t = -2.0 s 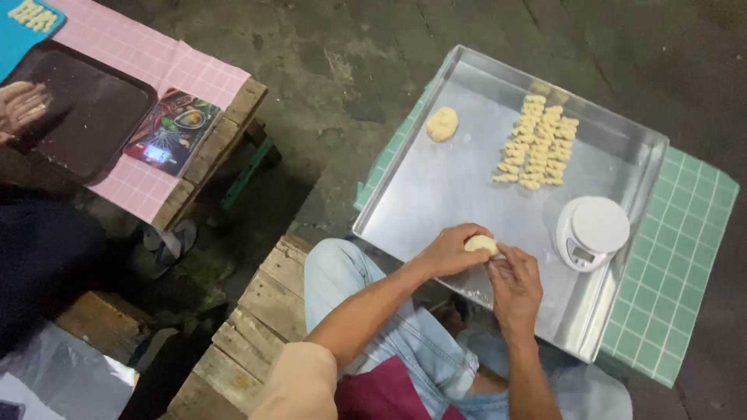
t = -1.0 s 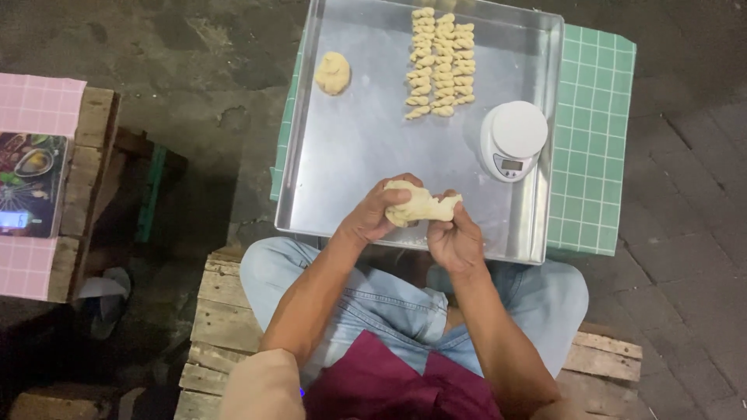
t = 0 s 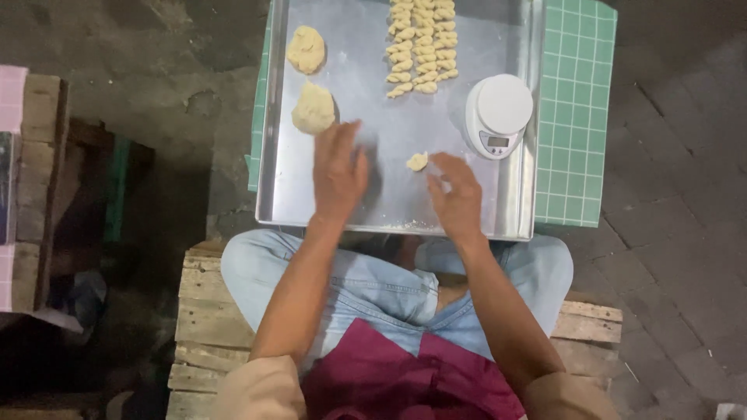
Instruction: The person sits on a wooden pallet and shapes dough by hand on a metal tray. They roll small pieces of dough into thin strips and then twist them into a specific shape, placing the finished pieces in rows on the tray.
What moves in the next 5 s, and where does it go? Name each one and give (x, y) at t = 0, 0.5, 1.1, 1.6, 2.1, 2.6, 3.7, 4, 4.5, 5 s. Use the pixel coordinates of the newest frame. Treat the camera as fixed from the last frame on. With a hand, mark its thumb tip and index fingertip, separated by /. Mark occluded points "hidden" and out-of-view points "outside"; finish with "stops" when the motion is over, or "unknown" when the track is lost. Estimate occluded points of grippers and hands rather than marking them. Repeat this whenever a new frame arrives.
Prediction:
small dough piece: (417, 161) (425, 173) (439, 177) (547, 108) (466, 149) (440, 168) (417, 180) (410, 183) (410, 190) (399, 185)
left hand: (360, 147)/(357, 121) (424, 186)/(420, 174) (439, 179)/(435, 170) (431, 164)/(428, 165) (426, 164)/(426, 160) (431, 175)/(423, 165) (415, 181)/(415, 179) (407, 188)/(405, 168) (405, 182)/(414, 189) (403, 183)/(399, 174)
right hand: (430, 176)/(433, 157) (425, 186)/(433, 169) (440, 185)/(446, 173) (543, 117)/(561, 106) (485, 137)/(506, 117) (442, 175)/(449, 165) (410, 191)/(413, 183) (411, 191)/(422, 171) (408, 193)/(412, 182) (401, 198)/(405, 184)

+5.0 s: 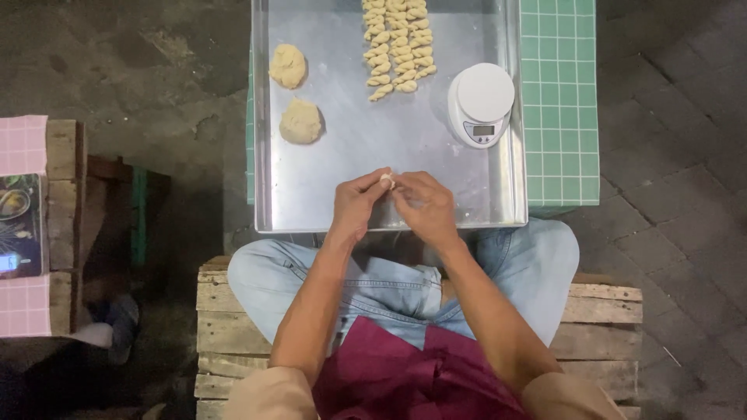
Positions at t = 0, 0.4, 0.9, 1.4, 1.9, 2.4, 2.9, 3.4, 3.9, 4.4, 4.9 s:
small dough piece: (388, 180) (398, 185) (391, 189) hidden hidden hidden (487, 100) hidden hidden hidden hidden
left hand: (393, 178)/(389, 170) (396, 181)/(401, 181) (389, 178)/(396, 176) (389, 190)/(410, 182) (366, 175)/(375, 151) (364, 196)/(347, 171) (352, 193)/(338, 170) (405, 189)/(405, 169) (379, 193)/(377, 156) (425, 211)/(397, 148) (280, 115)/(233, 103)
right hand: (390, 192)/(392, 178) (397, 190)/(404, 178) (388, 197)/(399, 181) (397, 187)/(420, 141) (397, 205)/(393, 178) (486, 91)/(508, 53) (485, 110)/(486, 97) (419, 191)/(414, 157) (426, 199)/(416, 156) (413, 217)/(403, 203) (398, 182)/(390, 147)

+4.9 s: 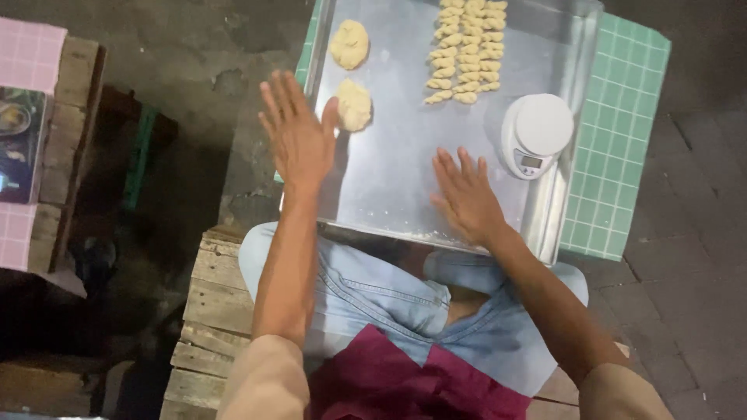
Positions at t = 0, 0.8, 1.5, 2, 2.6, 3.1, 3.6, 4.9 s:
left hand: (334, 101)/(285, 75) (336, 100)/(292, 77) (336, 101)/(292, 80) (338, 105)/(293, 83) (321, 108)/(298, 80) (335, 113)/(322, 87) (327, 106)/(303, 81) (329, 107)/(298, 77)
right hand: (435, 197)/(435, 159) (436, 221)/(430, 181) (419, 215)/(412, 176) (373, 124)/(382, 77) (420, 199)/(412, 164) (411, 187)/(411, 141) (382, 152)/(386, 109) (403, 185)/(400, 144)

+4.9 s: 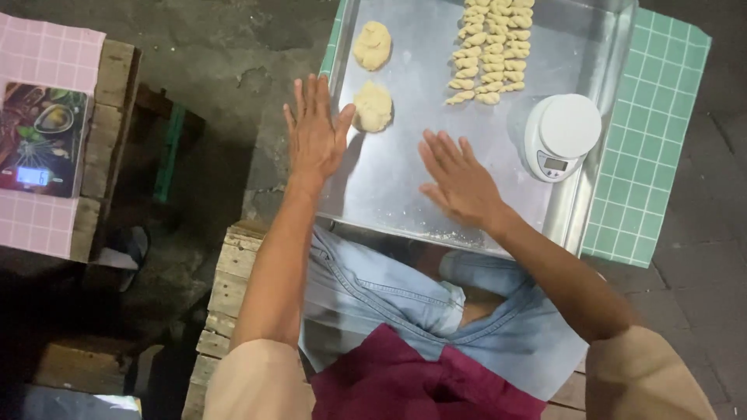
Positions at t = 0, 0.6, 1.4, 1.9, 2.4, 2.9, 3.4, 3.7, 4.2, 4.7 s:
small dough piece: hidden hidden hidden (471, 173) (474, 169) (463, 152) (465, 162) (461, 169) (461, 177) (461, 184)
left hand: (350, 107)/(321, 77) (372, 131)/(375, 96) (367, 123)/(364, 87) (371, 126)/(355, 80) (465, 181)/(463, 163) (438, 168)/(454, 138) (459, 177)/(458, 153) (447, 173)/(458, 167) (459, 174)/(465, 142) (452, 188)/(453, 181)
right hand: (422, 185)/(420, 144) (388, 154)/(393, 106) (406, 180)/(408, 136) (471, 187)/(473, 154) (483, 175)/(487, 153) (465, 158)/(463, 139) (466, 187)/(470, 159) (465, 174)/(464, 163) (467, 172)/(471, 139) (474, 194)/(475, 180)

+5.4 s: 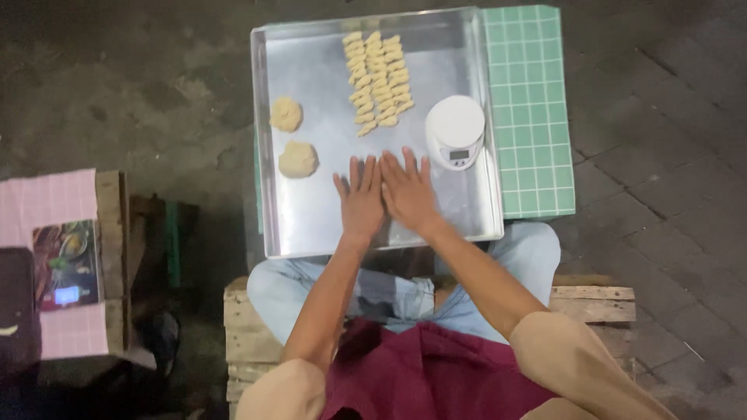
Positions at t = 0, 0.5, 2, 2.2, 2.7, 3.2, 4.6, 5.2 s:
small dough piece: (386, 198) (385, 199) (383, 194) (382, 180) (383, 193) (384, 206) (386, 194) (383, 193)
left hand: (378, 190)/(378, 163) (370, 206)/(376, 200) (375, 197)/(377, 192) (369, 186)/(373, 183) (376, 198)/(375, 174) (371, 211)/(378, 206) (371, 201)/(374, 196) (378, 209)/(376, 179)
right hand: (383, 186)/(382, 160) (397, 202)/(393, 194) (391, 198)/(389, 191) (391, 182)/(390, 177) (384, 197)/(379, 170) (394, 208)/(392, 201) (398, 190)/(397, 191) (383, 201)/(380, 175)

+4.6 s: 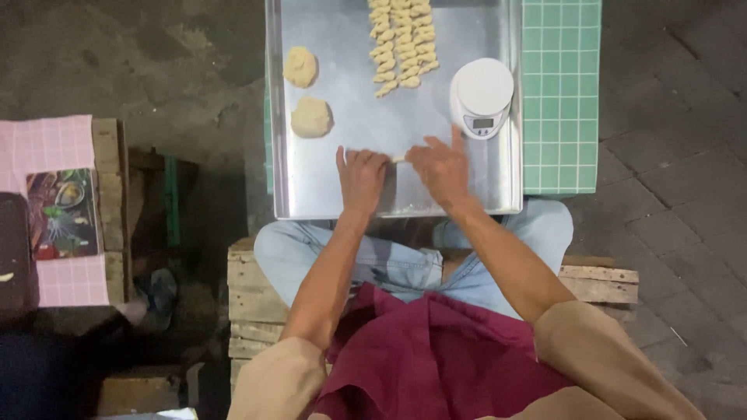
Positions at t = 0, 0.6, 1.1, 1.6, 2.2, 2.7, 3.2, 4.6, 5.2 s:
left hand: (383, 166)/(385, 160) (390, 174)/(390, 142) (382, 173)/(385, 171) (374, 163)/(380, 159) (381, 162)/(384, 135) (376, 158)/(384, 149) (391, 170)/(386, 145) (374, 169)/(380, 167) (373, 173)/(378, 173)
right hand: (411, 156)/(410, 156) (396, 165)/(395, 138) (409, 176)/(410, 168) (398, 163)/(397, 161) (395, 153)/(388, 132) (397, 150)/(398, 142) (400, 167)/(394, 144) (405, 163)/(404, 164) (410, 171)/(408, 166)

